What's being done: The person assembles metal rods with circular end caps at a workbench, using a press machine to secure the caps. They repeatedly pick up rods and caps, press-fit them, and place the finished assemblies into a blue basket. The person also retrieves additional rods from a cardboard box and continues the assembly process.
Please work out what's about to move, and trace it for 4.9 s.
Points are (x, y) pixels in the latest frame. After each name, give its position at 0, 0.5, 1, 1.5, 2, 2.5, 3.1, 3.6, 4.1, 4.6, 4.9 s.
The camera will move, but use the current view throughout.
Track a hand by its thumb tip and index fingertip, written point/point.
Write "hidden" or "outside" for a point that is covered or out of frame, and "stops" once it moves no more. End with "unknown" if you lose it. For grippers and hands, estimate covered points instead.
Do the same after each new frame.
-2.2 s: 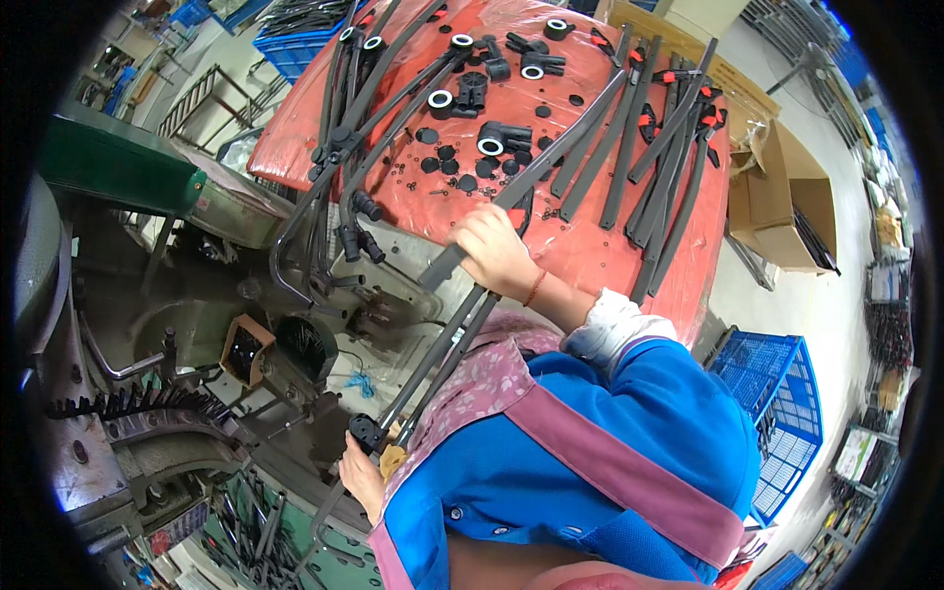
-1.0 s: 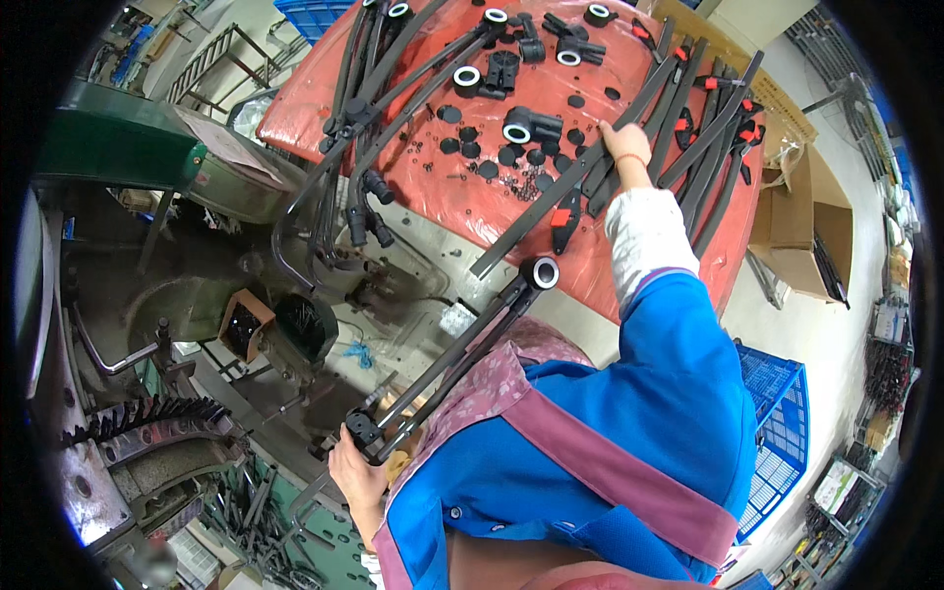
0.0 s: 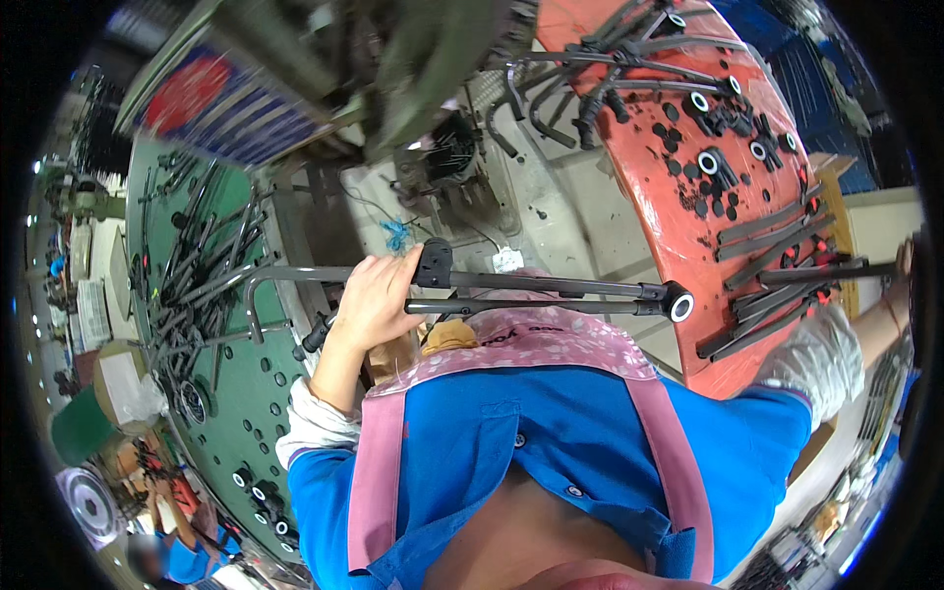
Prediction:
folding tube frame with black hinge and white-ringed joint: (494, 285) (437, 292) (427, 291) (450, 251) (447, 214) (440, 199) (452, 200) (456, 200) (458, 200) (461, 199) (454, 204)
flat curved gray metal bar: (863, 270) (589, 259) (556, 236) (575, 205) (571, 174) (563, 163) (572, 169) (570, 177) (552, 168) (553, 171) (543, 179)
left hand: (418, 313)/(418, 242) (382, 321)/(366, 255) (385, 329)/(362, 265) (394, 230)/(395, 217) (378, 186)/(381, 181) (376, 172)/(376, 176) (384, 164)/(383, 165) (382, 171)/(378, 184) (385, 175)/(378, 187) (391, 173)/(386, 172) (389, 174)/(382, 163)

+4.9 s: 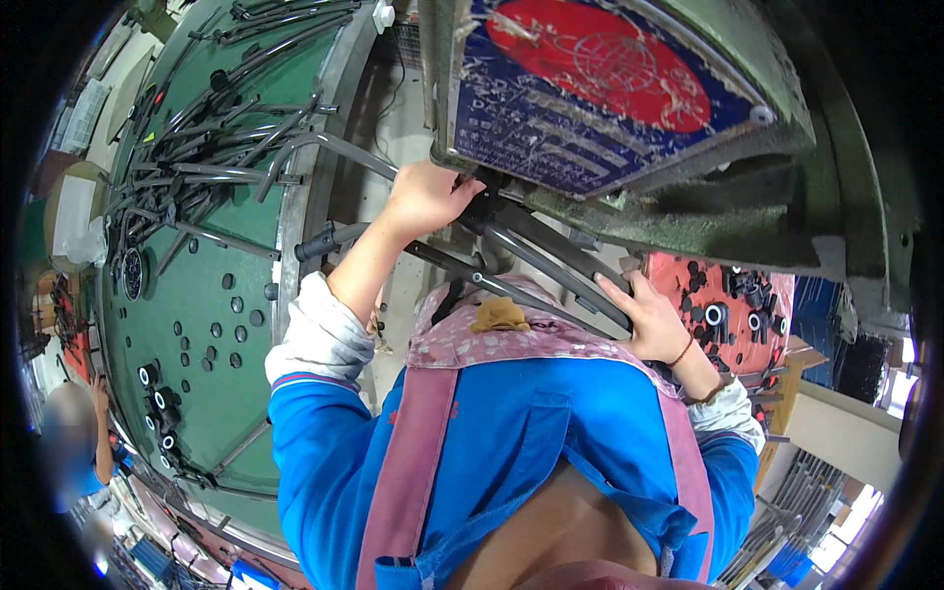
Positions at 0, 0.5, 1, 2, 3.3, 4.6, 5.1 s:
folding tube frame with black hinge and white-ringed joint: (519, 251) (505, 243) (502, 235) (542, 330) (559, 329) (559, 328) (541, 328)
flat curved gray metal bar: (605, 276) (608, 294) (610, 293) (652, 342) (651, 331) stops
round black plastic cap: hidden hidden hidden hidden hidden (662, 298) (538, 297)
left hand: (477, 185)/(474, 168) (419, 215)/(461, 166) (436, 217)/(454, 176) (446, 310)/(471, 292) (479, 316)/(506, 293) (476, 318)/(508, 292) (493, 322)/(515, 291)
right hand: (608, 346)/(603, 272) (598, 357)/(595, 289) (606, 358)/(599, 283) (618, 380)/(609, 326) (690, 286)/(690, 282) (665, 301)/(666, 286) (549, 305)/(546, 289)

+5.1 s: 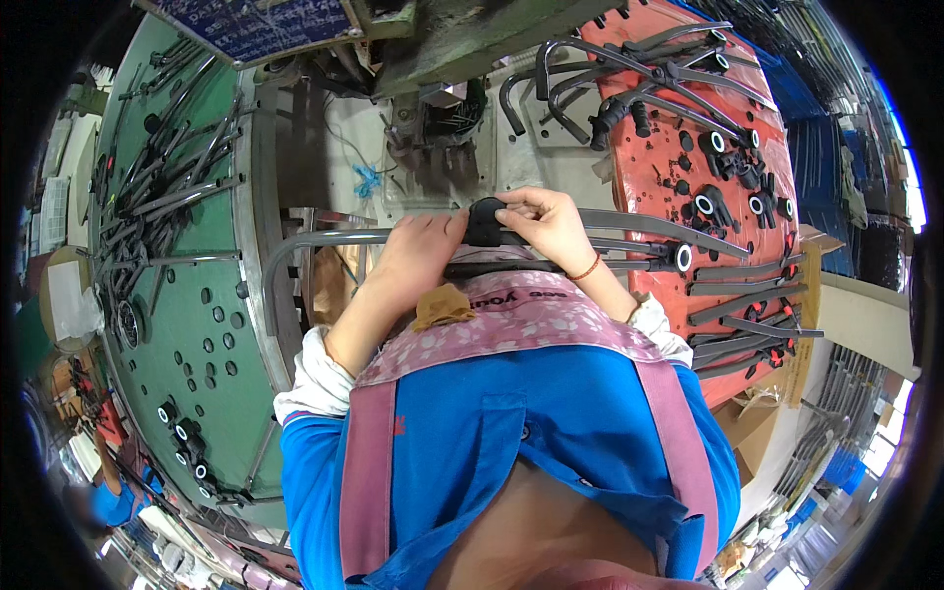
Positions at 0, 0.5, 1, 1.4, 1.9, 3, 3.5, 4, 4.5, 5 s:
folding tube frame with black hinge and white-ringed joint: (501, 245) (502, 245) (505, 243) (505, 240) (522, 251) (618, 147) (610, 124) (606, 96) (621, 98) (660, 116)
flat curved gray metal bar: (619, 221) (622, 221) (624, 219) (628, 221) (632, 227) (735, 146) (690, 108) (682, 81) (696, 83) (772, 110)
round black plastic cap: (488, 212) (485, 213) (485, 211) (489, 212) (485, 223) (594, 117) (592, 104) (580, 69) (613, 85) (632, 86)
bunch of assembled folding tube frames: (656, 69) (656, 69) (656, 69) (656, 69) (656, 69) (656, 69) (656, 69) (611, 56) (634, 59) (680, 66)
left hand: (447, 252)/(461, 213) (440, 268)/(458, 211) (444, 265)/(461, 209) (447, 259)/(465, 210) (443, 261)/(458, 219) (573, 182)/(589, 109) (646, 141)/(616, 102) (641, 47)/(607, 42) (665, 65)/(649, 57) (719, 83)/(706, 57)
right hand: (501, 218)/(496, 202) (496, 218)/(493, 204) (495, 213)/(492, 191) (504, 209)/(509, 203) (492, 221)/(501, 214) (717, 155)/(705, 150) (685, 125)/(679, 124) (682, 95)/(680, 95) (683, 101)/(673, 89) (736, 133)/(729, 117)

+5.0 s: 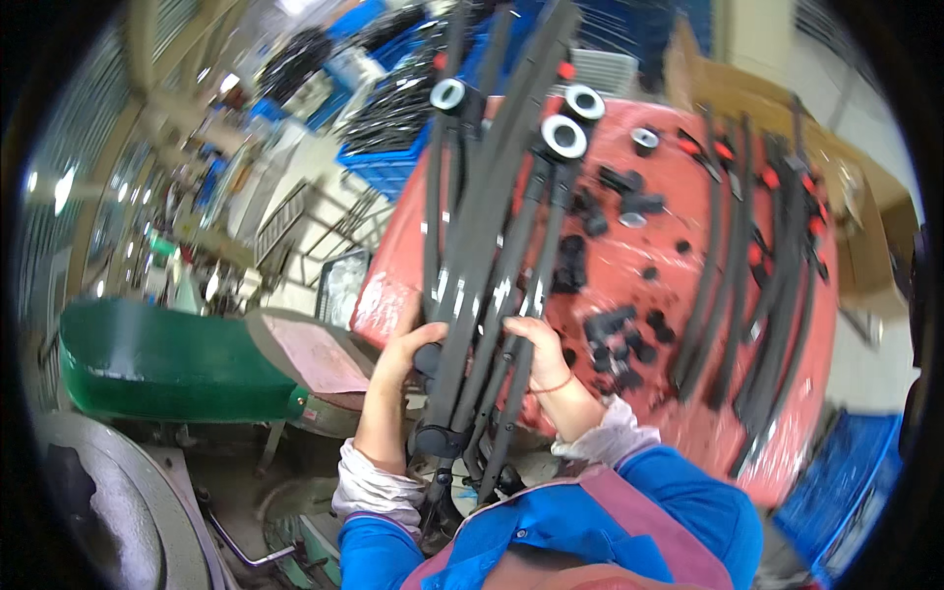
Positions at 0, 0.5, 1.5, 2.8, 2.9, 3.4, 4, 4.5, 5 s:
folding tube frame with black hinge and white-ringed joint: (487, 361) (658, 452) hidden (838, 512) (833, 509) (833, 509) hidden hidden hidden
flat curved gray metal bar: (487, 206) (848, 379) hidden (850, 520) (850, 514) hidden hidden hidden hidden
round black plastic cap: (431, 441) (544, 553) hidden (854, 504) (850, 498) hidden hidden hidden hidden
bunch of assembled folding tube frames: (440, 302) (724, 270) (874, 463) (832, 482) (829, 474) (829, 474) hidden hidden hidden
left hand: (439, 328)/(422, 290) (692, 503)/(714, 418) unknown
right hand: (501, 324)/(486, 311) (736, 538)/(782, 457) unknown

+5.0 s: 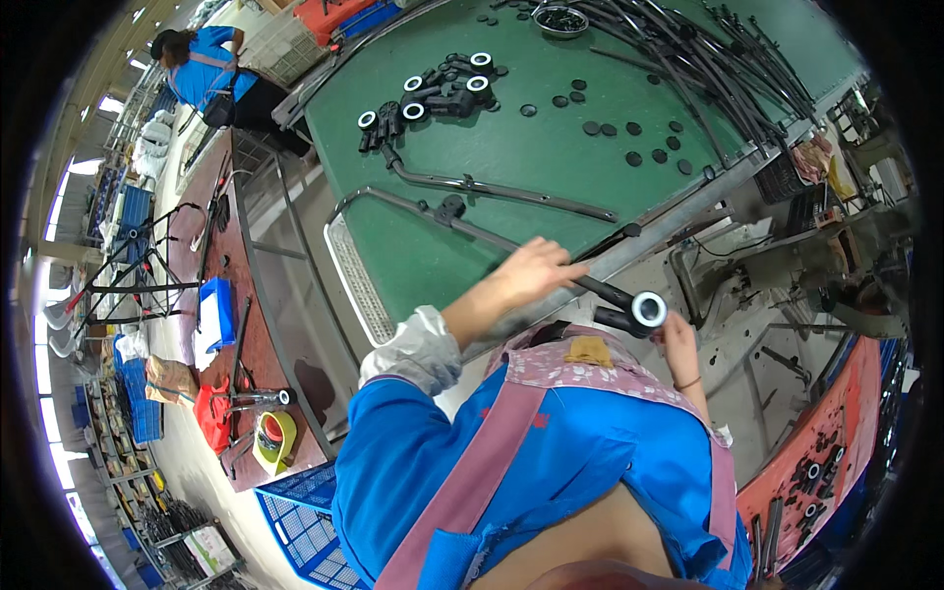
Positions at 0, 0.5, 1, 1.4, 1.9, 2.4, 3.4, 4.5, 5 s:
hooked metal tube with white-ringed joint: (494, 240) (497, 246) (535, 194) (625, 179) (665, 208) (667, 205) (670, 198) (701, 202) (699, 202)
left hand: (565, 284)/(581, 271) (570, 282)/(580, 269) (582, 223)/(598, 213) (657, 222)/(676, 216) (685, 249)/(704, 248) (690, 251)/(706, 246) (718, 252)/(730, 249) (722, 242)/(733, 233) (721, 243)/(733, 233)
right hand: (661, 318)/(650, 317) (640, 292)/(636, 287) (738, 410)/(736, 387) (845, 474)/(863, 485) (768, 295)/(768, 280) (791, 310)/(787, 311) (841, 268)/(844, 259) (846, 277)/(850, 275) (844, 279)/(842, 275)

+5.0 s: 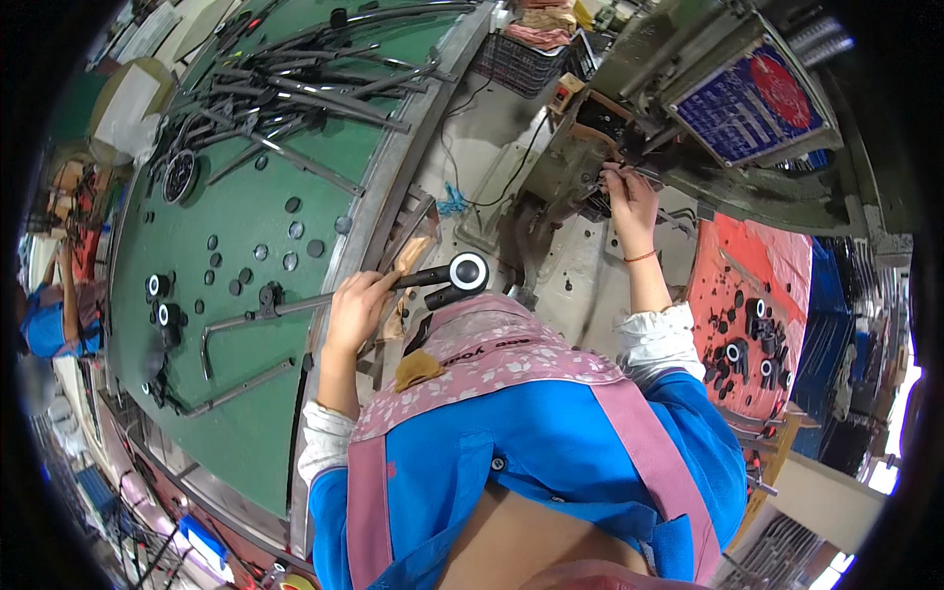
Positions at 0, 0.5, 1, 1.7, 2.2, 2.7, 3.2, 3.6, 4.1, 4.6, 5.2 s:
hooked metal tube with white-ringed joint: (322, 301) (313, 301) (317, 309) (290, 307) (291, 302) (281, 298) (266, 310) (285, 307) (434, 171) (451, 121) (459, 119)
bent metal tube with black end piece: (239, 389) (239, 389) (239, 389) (281, 369) (298, 353) (294, 353) (282, 354) (298, 331) (442, 201) (465, 150) (469, 145)
left hand: (389, 296)/(395, 274) (399, 294)/(402, 273) (324, 336)/(320, 317) (302, 357)/(296, 341) (328, 342)/(318, 322) (330, 344)/(321, 322) (332, 348)/(320, 323) (318, 341)/(313, 324) (458, 215)/(472, 198) (468, 163)/(488, 148) (474, 163)/(492, 153)
right hand: (608, 170)/(604, 166) (627, 174)/(624, 175) (473, 292)/(465, 269) (430, 252)/(424, 253) (411, 245)/(410, 253) (398, 236)/(399, 245) (375, 278)/(374, 264) (444, 268)/(436, 252) (626, 196)/(613, 195) (636, 170)/(642, 156) (640, 181)/(646, 166)

